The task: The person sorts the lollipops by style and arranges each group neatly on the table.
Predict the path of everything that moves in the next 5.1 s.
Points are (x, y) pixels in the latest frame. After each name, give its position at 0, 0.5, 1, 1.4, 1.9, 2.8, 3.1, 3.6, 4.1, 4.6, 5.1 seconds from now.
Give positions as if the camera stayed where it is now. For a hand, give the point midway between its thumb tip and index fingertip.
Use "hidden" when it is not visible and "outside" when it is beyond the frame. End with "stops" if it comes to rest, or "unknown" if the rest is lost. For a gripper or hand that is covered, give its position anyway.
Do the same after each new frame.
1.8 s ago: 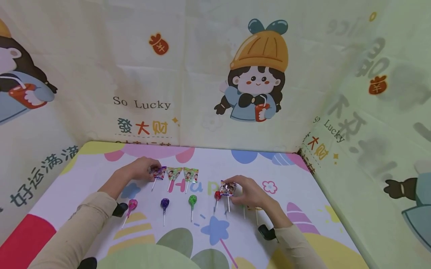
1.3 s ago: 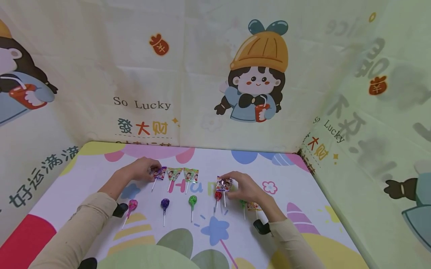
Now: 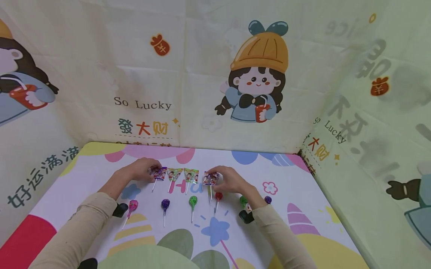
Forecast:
right hand: (209, 182) (206, 182) (205, 182) (205, 182) (207, 182) (218, 188) (221, 191) (225, 195) (232, 199) (240, 202) (251, 204)

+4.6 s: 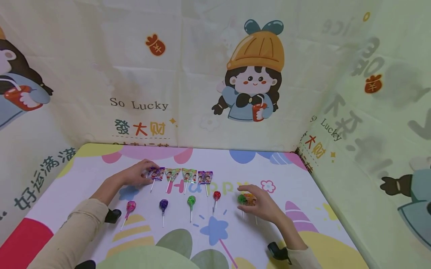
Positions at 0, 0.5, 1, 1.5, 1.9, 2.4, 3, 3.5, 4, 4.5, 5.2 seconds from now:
orange flat-packet lollipop: (251, 200) (251, 200) (253, 201) (252, 201) (251, 201) (251, 201) (251, 202) (249, 199) (252, 198) (253, 194) (249, 189)
right hand: (238, 201) (249, 202) (254, 204) (252, 205) (253, 204) (252, 206) (251, 205) (251, 202) (253, 200) (254, 197) (249, 191)

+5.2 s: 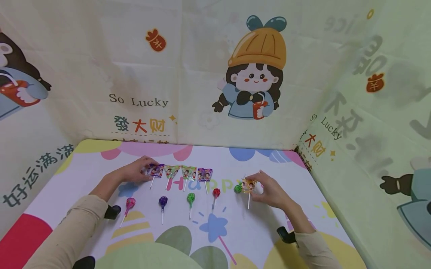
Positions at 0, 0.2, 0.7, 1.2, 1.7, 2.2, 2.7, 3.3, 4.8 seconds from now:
orange flat-packet lollipop: (249, 186) (246, 184) (239, 179) (229, 175) (225, 173) stops
right hand: (249, 189) (246, 187) (239, 183) (229, 178) (224, 176) stops

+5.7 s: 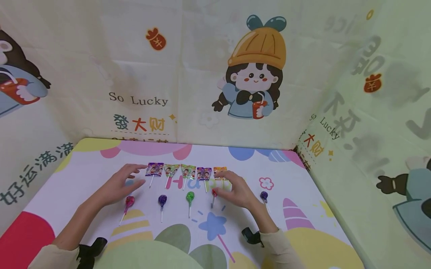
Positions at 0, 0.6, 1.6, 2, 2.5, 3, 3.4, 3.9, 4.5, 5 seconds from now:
pink round lollipop: (130, 201) (130, 201) (130, 201) (130, 201) (131, 201) (132, 200) (141, 197) (147, 196) stops
left hand: (143, 176) (137, 186) (133, 198) (133, 200) (132, 204) (133, 205) (142, 201) (149, 200) stops
right hand: (215, 185) (203, 192) (173, 203) (165, 202) (158, 203) (159, 203) (159, 204) (159, 205) (159, 206) (158, 199)

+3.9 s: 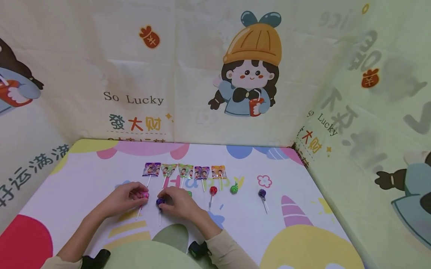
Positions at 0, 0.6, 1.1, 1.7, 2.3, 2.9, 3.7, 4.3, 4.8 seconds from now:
right hand: (156, 204) (156, 205) (155, 198) (153, 197) (156, 195) (172, 193) (184, 197) stops

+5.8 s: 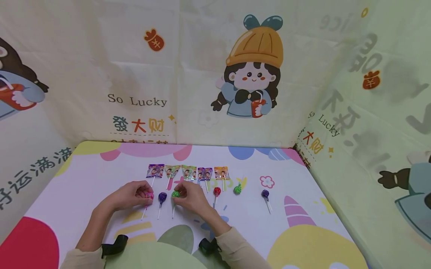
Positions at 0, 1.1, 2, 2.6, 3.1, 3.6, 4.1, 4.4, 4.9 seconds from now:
right hand: (172, 198) (172, 198) (182, 195) (192, 192) (202, 192) (209, 191) (213, 191) stops

